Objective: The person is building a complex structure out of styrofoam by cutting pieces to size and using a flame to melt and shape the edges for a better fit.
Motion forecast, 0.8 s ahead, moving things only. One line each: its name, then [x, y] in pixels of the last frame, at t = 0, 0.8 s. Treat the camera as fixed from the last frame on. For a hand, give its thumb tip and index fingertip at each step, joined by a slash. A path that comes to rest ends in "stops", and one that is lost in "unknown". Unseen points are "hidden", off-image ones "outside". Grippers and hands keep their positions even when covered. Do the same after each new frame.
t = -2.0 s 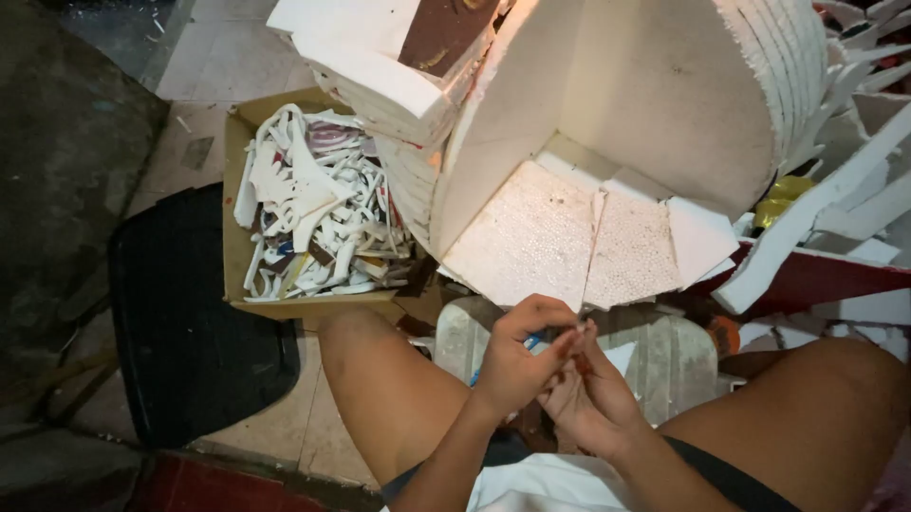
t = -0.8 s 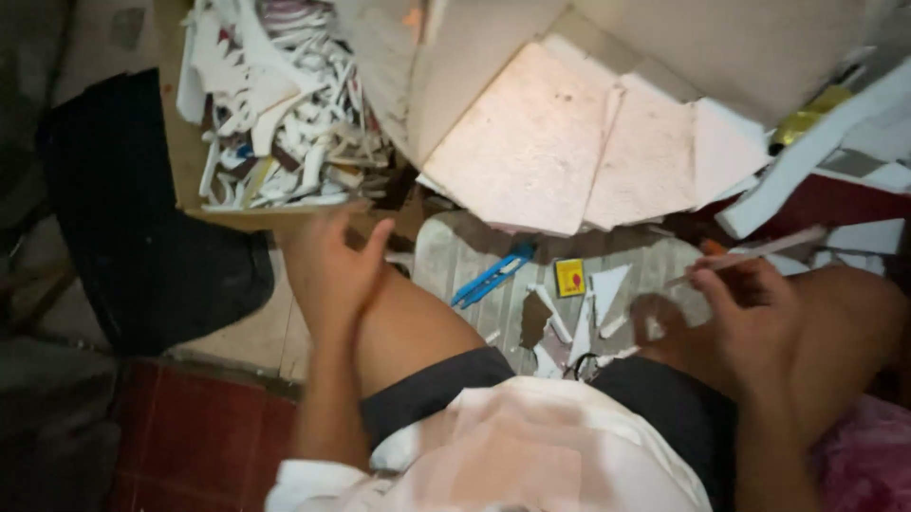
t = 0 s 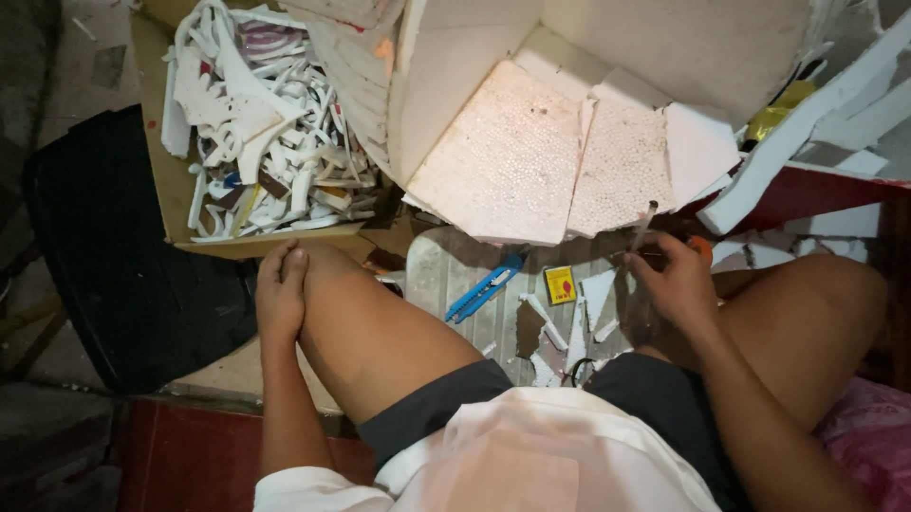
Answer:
left hand: [302, 250]/[296, 239] [279, 249]/[300, 268]
right hand: [629, 261]/[639, 245] [660, 319]/[663, 298]

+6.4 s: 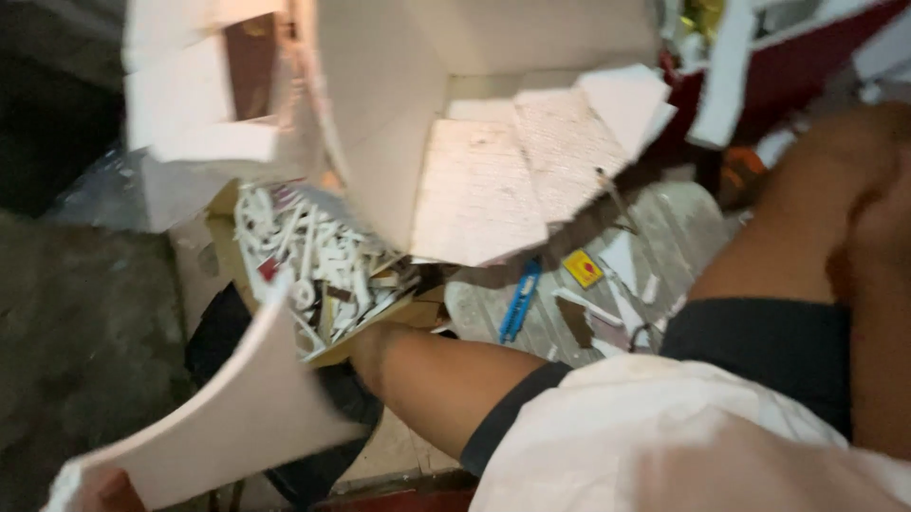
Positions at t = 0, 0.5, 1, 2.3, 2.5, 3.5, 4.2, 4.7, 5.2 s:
blue utility knife: [520, 300] [520, 300] [520, 300] [520, 300] [520, 300] [520, 300] [520, 300] [542, 306] [568, 312]
large curved styrofoam piece: hidden [360, 323] [332, 350] [439, 256] [536, 239] [496, 237] [409, 226] [527, 254] [585, 287]

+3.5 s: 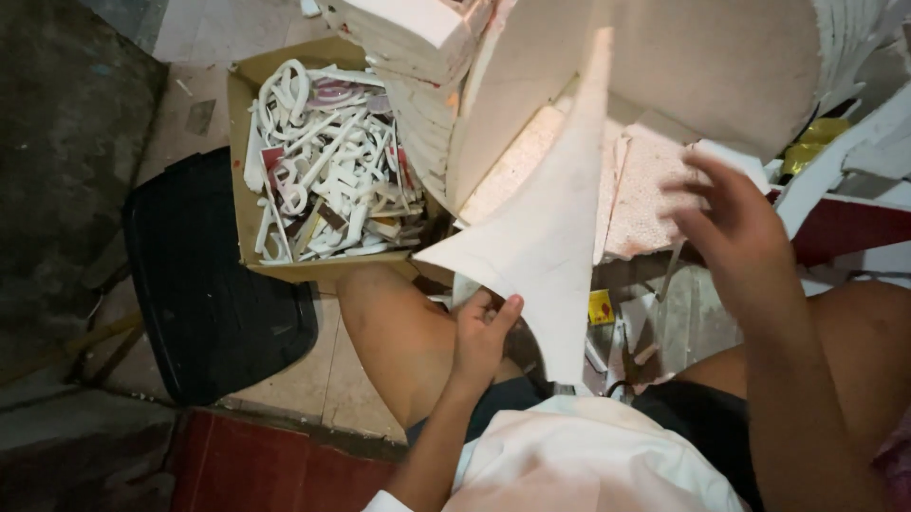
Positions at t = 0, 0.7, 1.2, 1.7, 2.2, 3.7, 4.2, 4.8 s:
blue utility knife: [536, 307] [536, 307] [559, 321] [585, 337] [611, 353] [588, 264] [585, 271] [608, 293]
large curved styrofoam piece: [548, 242] [479, 195] [565, 270] [617, 321] [550, 221] [628, 217] [628, 212] [649, 176]
left hand: [517, 302]/[520, 302] [425, 254]/[420, 234] [483, 317]/[480, 280] [526, 409]/[534, 361] [478, 311]/[479, 290] [538, 269]/[536, 275] [534, 270]/[535, 278] [535, 249]/[539, 242]
right hand: [683, 218]/[685, 169] [557, 341]/[547, 318] [517, 322]/[527, 314] [531, 315]/[547, 309] [615, 357]/[612, 326] [590, 299]/[596, 234] [589, 307]/[592, 273] [609, 334]/[617, 302]

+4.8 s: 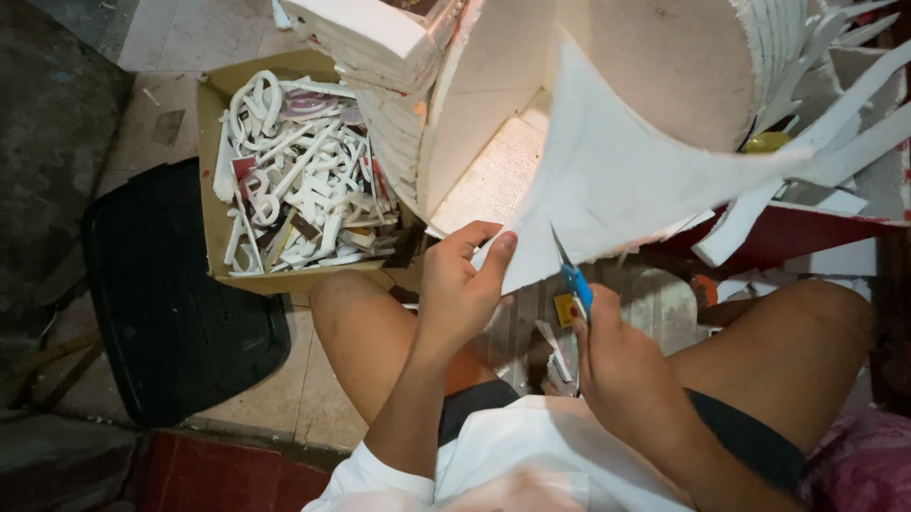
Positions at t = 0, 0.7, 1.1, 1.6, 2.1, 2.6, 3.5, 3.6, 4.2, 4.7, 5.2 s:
blue utility knife: [576, 284] [604, 297] [591, 317] [693, 310] [662, 331] [686, 328] [618, 310] [625, 272] [637, 255] [531, 215] [542, 258]
large curved styrofoam piece: [612, 178] [652, 163] [643, 80] [704, 175] [715, 198] [765, 205] [575, 245] [551, 232] [483, 247] [475, 266] [497, 305]
small triangular styrofoam offcut: hidden hidden hidden hidden hidden [547, 254] [498, 336] [498, 336] [498, 336] hidden hidden
left hand: [509, 246]/[513, 241] [535, 233]/[537, 229] [514, 190]/[515, 185] [555, 232]/[566, 245] [575, 241]/[586, 254] [527, 244]/[535, 246] [506, 272]/[509, 267] [487, 255]/[490, 259] [426, 239]/[431, 233] [464, 219]/[404, 204] [479, 281]/[483, 239]
right hand: [579, 329]/[586, 300] [603, 339]/[612, 304] [607, 357]/[610, 321] [757, 284]/[723, 264] [717, 252]/[665, 221] [749, 258]/[707, 232] [576, 290]/[596, 276] [597, 269]/[610, 251] [620, 259]/[618, 234] [569, 279]/[538, 185] [561, 322]/[547, 242]

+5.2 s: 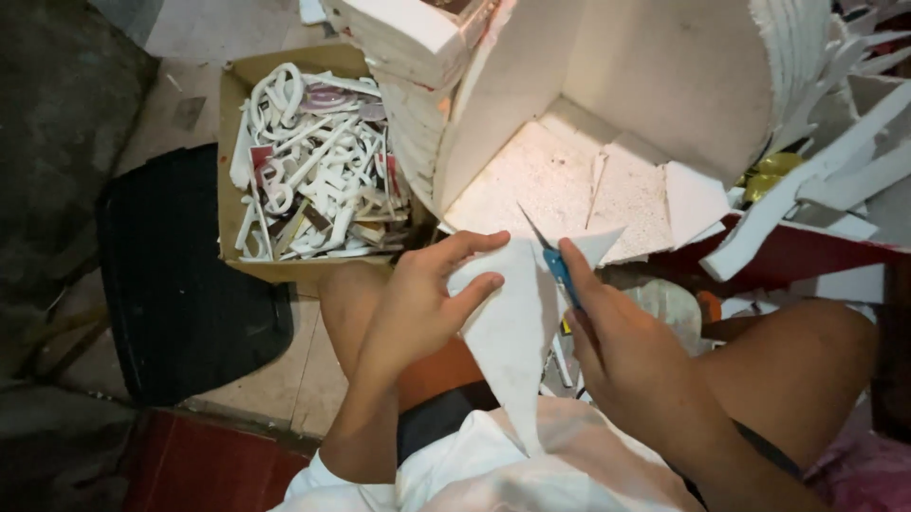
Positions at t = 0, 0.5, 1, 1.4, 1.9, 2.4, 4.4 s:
blue utility knife: [558, 266] [550, 273] [571, 288] [576, 312] [576, 334] [650, 324] outside
large curved styrofoam piece: [512, 310] [517, 313] [529, 317] [527, 315] [518, 296] [520, 294] [374, 196]
left hand: [496, 285]/[502, 244] [506, 279]/[508, 253] [517, 265]/[523, 247] [512, 258]/[514, 242] [490, 233]/[490, 216] [481, 216]/[481, 197] [311, 249]/[260, 210]
right hand: [574, 330]/[564, 250] [567, 335]/[562, 260] [591, 356]/[588, 276] [595, 379]/[591, 303] [601, 401]/[592, 325] [635, 326]/[624, 283] outside

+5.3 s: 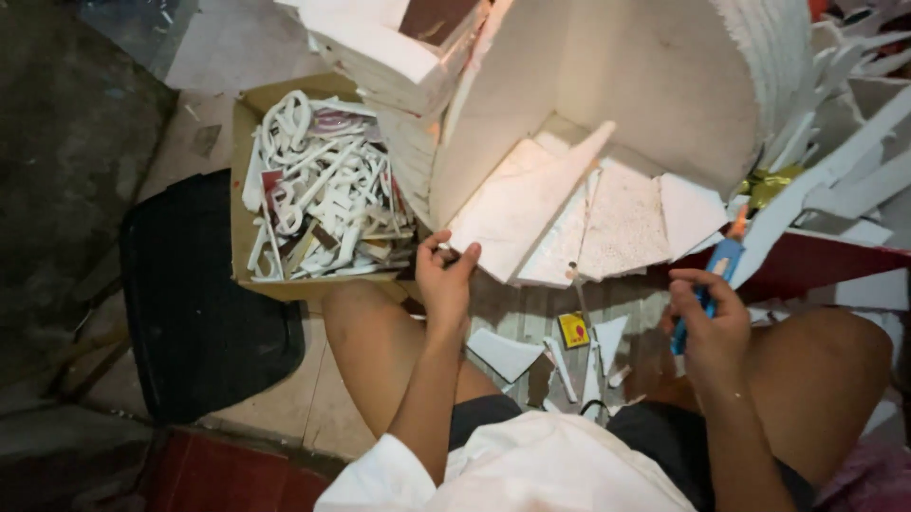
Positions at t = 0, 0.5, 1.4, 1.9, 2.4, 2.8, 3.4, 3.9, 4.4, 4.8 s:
blue utility knife: [710, 283] [719, 292] [711, 300] [685, 293] [615, 207] [547, 183] [535, 186] [538, 188] stops
left hand: [473, 252]/[450, 235] [455, 235]/[430, 238] [460, 224]/[433, 230] [462, 226]/[436, 231] [465, 228]/[435, 233] [471, 229]/[466, 231] [482, 236]/[505, 216] [514, 244]/[504, 218] stops
right hand: [680, 287]/[676, 277] [689, 297]/[685, 289] [680, 308]/[675, 296] [670, 305]/[689, 264] [617, 233]/[608, 182] [560, 198]/[537, 172] [549, 195]/[531, 174] [552, 197]/[535, 178] stops

